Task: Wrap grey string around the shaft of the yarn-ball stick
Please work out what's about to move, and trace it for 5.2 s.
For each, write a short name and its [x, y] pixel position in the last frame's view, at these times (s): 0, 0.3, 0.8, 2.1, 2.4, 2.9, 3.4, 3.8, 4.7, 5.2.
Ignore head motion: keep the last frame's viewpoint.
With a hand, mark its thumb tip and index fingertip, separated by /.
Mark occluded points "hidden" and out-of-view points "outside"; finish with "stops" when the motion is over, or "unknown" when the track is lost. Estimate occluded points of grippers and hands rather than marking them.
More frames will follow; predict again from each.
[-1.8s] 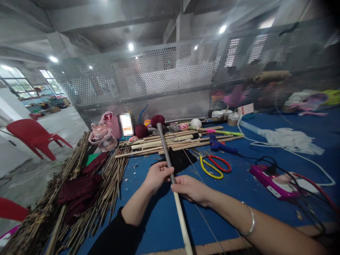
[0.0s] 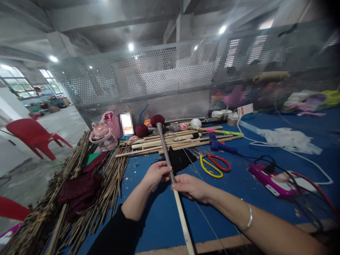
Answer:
left hand: [174, 168]/[173, 166] [175, 167]/[172, 165] [174, 167]/[173, 165] [174, 167]/[173, 165] [173, 167]/[173, 166] [173, 167]/[173, 166] [174, 167]/[173, 163] [174, 168]/[173, 165] [177, 170]/[175, 170] [172, 175]/[177, 161]
right hand: [172, 186]/[176, 189] [172, 186]/[174, 189] [172, 185]/[172, 188] [171, 183]/[175, 187] [172, 184]/[172, 188] [172, 184]/[171, 187] [172, 186]/[172, 188] [172, 188]/[173, 189] [171, 190]/[180, 189] [179, 181]/[181, 183]

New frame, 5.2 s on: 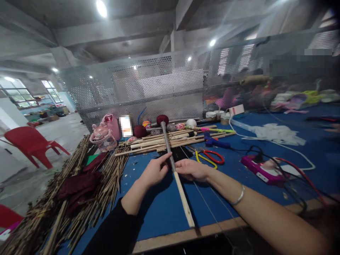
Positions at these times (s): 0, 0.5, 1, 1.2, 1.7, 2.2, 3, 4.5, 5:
thin grey string: [199, 191] [205, 191] [205, 192] [205, 191] [203, 191] [202, 192] [200, 196] [202, 198] [199, 193]
left hand: [168, 166]/[173, 154] [177, 178]/[185, 166] [176, 179]/[185, 167] [178, 177]/[185, 166] [173, 160]/[170, 152] [173, 158]/[173, 156] [175, 161]/[172, 160] [162, 167]/[163, 155] [165, 166]/[167, 165]
right hand: [175, 170]/[177, 174] [180, 174]/[183, 176] [180, 175]/[183, 177] [179, 175]/[181, 177] [178, 176]/[183, 176] [175, 174]/[174, 178] [169, 179]/[178, 179] [170, 182]/[176, 182] [169, 180]/[175, 181]

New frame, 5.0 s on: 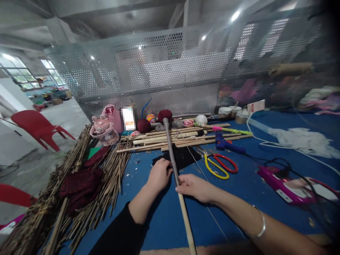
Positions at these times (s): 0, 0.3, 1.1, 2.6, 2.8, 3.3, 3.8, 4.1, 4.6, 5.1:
left hand: [170, 170]/[173, 169] [171, 165]/[171, 164] [178, 168]/[177, 167] [178, 169]/[176, 168] [178, 170]/[176, 166] [175, 169]/[176, 163] [180, 171]/[177, 166] [180, 171]/[178, 166] [179, 170]/[176, 165] [176, 169]/[175, 164]
right hand: [174, 190]/[181, 190] [175, 190]/[180, 190] [177, 187]/[177, 189] [174, 187]/[178, 189] [175, 189]/[180, 190] [176, 184]/[173, 188] [175, 188]/[181, 190] stops

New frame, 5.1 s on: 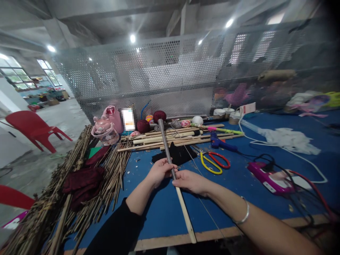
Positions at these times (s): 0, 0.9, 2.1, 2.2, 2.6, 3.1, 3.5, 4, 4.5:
left hand: [175, 165]/[173, 160] [170, 148]/[171, 153] [163, 147]/[169, 151] [159, 147]/[170, 150] [169, 158]/[171, 159] [173, 162]/[170, 163] [172, 161]/[173, 161] [173, 163]/[172, 160] [172, 165]/[172, 160]
right hand: [172, 183]/[181, 184] [171, 184]/[179, 186] [170, 180]/[174, 185] [171, 179]/[171, 184] [173, 179]/[172, 184] [171, 181]/[175, 184] [169, 184]/[176, 186] [171, 183]/[177, 186] [172, 181]/[173, 185]

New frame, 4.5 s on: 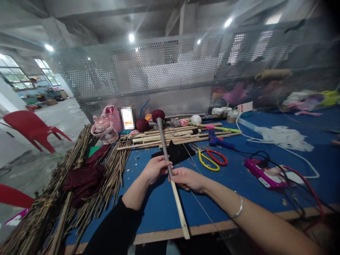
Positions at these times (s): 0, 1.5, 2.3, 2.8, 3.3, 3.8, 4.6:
thin grey string: [197, 200] [197, 203] [200, 202] [184, 203] stops
blue hot glue gun: [216, 140] [216, 140] [216, 140] [216, 140] [214, 136] [200, 165] [195, 172]
left hand: [171, 162]/[171, 157] [174, 162]/[171, 158] [175, 183]/[175, 185] [171, 183]/[172, 179] [171, 182]/[172, 178] [173, 181]/[174, 181] [173, 181]/[176, 184]
right hand: [170, 177]/[171, 181] [169, 183]/[175, 183] [166, 177]/[168, 175] [201, 144]/[199, 139] [219, 140]/[218, 135] [200, 173]/[194, 167] [196, 179]/[187, 172]

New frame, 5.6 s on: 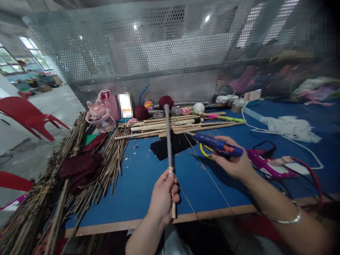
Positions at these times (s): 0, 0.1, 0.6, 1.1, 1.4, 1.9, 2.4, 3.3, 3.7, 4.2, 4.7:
thin grey string: [185, 194] [185, 194] [186, 195] [181, 176] [179, 164] [180, 164] [176, 156] [179, 167] [181, 165] [176, 168] [178, 166]
blue hot glue gun: [220, 146] [226, 133] [215, 132] [218, 135] stops
left hand: [174, 172]/[175, 173] [173, 171]/[175, 172] [175, 171]/[176, 172] [174, 171]/[176, 169] [175, 171]/[176, 168] [176, 173]/[172, 175] [175, 173]/[172, 176] [175, 173]/[172, 176] [176, 173]/[172, 176] [169, 172]/[173, 177] [174, 175]/[173, 180]
right hand: [212, 152]/[212, 138] [220, 141]/[219, 127] [217, 137]/[218, 125] [181, 178]/[180, 177] [181, 161]/[180, 166] [181, 163]/[182, 167] [176, 154]/[176, 157] [182, 169]/[183, 176] [184, 165]/[185, 170] [178, 167]/[179, 172] [179, 166]/[182, 166]

